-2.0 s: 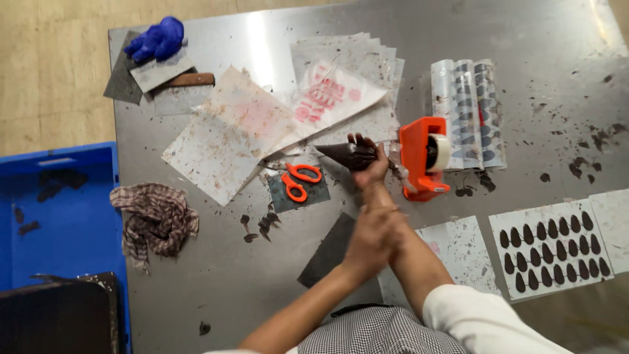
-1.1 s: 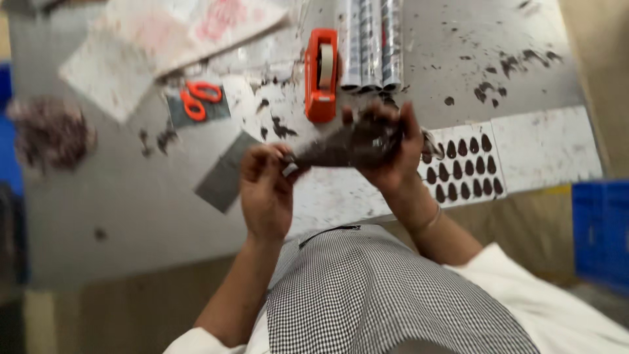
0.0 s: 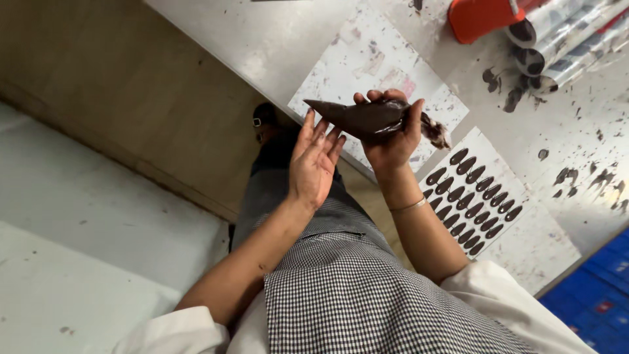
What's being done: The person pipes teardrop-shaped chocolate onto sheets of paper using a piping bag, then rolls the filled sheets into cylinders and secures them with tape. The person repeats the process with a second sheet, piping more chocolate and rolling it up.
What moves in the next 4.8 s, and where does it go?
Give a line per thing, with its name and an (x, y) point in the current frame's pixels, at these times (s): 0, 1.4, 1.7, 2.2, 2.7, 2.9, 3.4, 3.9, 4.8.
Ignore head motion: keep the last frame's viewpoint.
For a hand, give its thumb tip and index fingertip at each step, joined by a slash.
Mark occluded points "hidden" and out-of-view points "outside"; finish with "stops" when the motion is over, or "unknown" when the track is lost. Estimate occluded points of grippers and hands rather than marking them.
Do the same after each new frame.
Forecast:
chocolate-filled piping bag: (369, 119) (362, 128) (373, 144) (378, 144) (384, 150) (390, 157) (394, 162) (398, 174) (420, 195)
left hand: (322, 138)/(314, 111) (331, 138)/(321, 109) (343, 154)/(335, 124) (341, 155)/(333, 125) (344, 160)/(338, 130) (349, 168)/(343, 136) (353, 171)/(348, 140) (353, 175)/(349, 144) (367, 193)/(367, 164)
right hand: (423, 103)/(390, 97) (416, 123)/(367, 141) (428, 142)/(386, 161) (428, 144)/(383, 157) (429, 148)/(392, 166) (446, 157)/(399, 172) (444, 165)/(401, 176) (442, 175)/(405, 188) (472, 205)/(427, 211)

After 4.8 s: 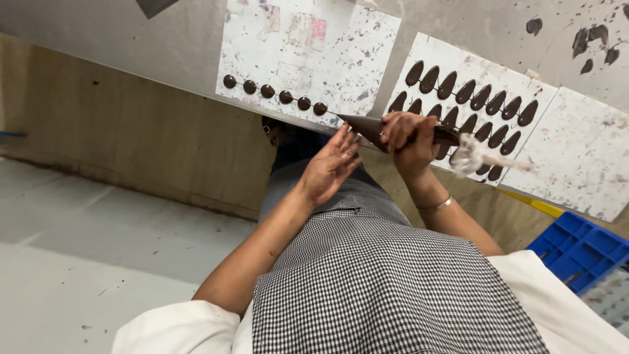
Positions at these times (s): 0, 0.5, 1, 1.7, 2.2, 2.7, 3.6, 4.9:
chocolate-filled piping bag: (383, 131) (390, 133) (398, 139) (347, 120) (259, 175) (224, 190) (218, 195) (228, 195)
left hand: (347, 151)/(345, 124) (350, 153)/(349, 126) (352, 148)/(347, 129) (296, 125)/(299, 124) (246, 137)/(262, 129) (212, 161)/(236, 147) (205, 169)/(230, 155) (216, 171)/(241, 156)
right hand: (440, 119)/(402, 146) (450, 123)/(406, 147) (452, 127)/(418, 153) (391, 93)/(355, 130) (262, 209)/(203, 158) (275, 109)/(255, 79) (299, 105)/(285, 72) (342, 133)/(327, 102)

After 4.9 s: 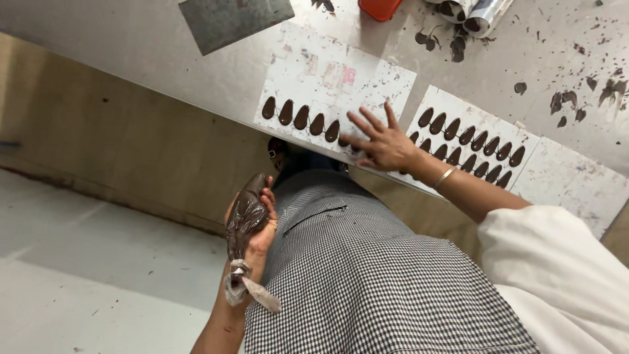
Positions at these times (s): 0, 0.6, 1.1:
right hand: (355, 163)/(342, 135) (366, 166)/(355, 137) (378, 167)/(369, 136)

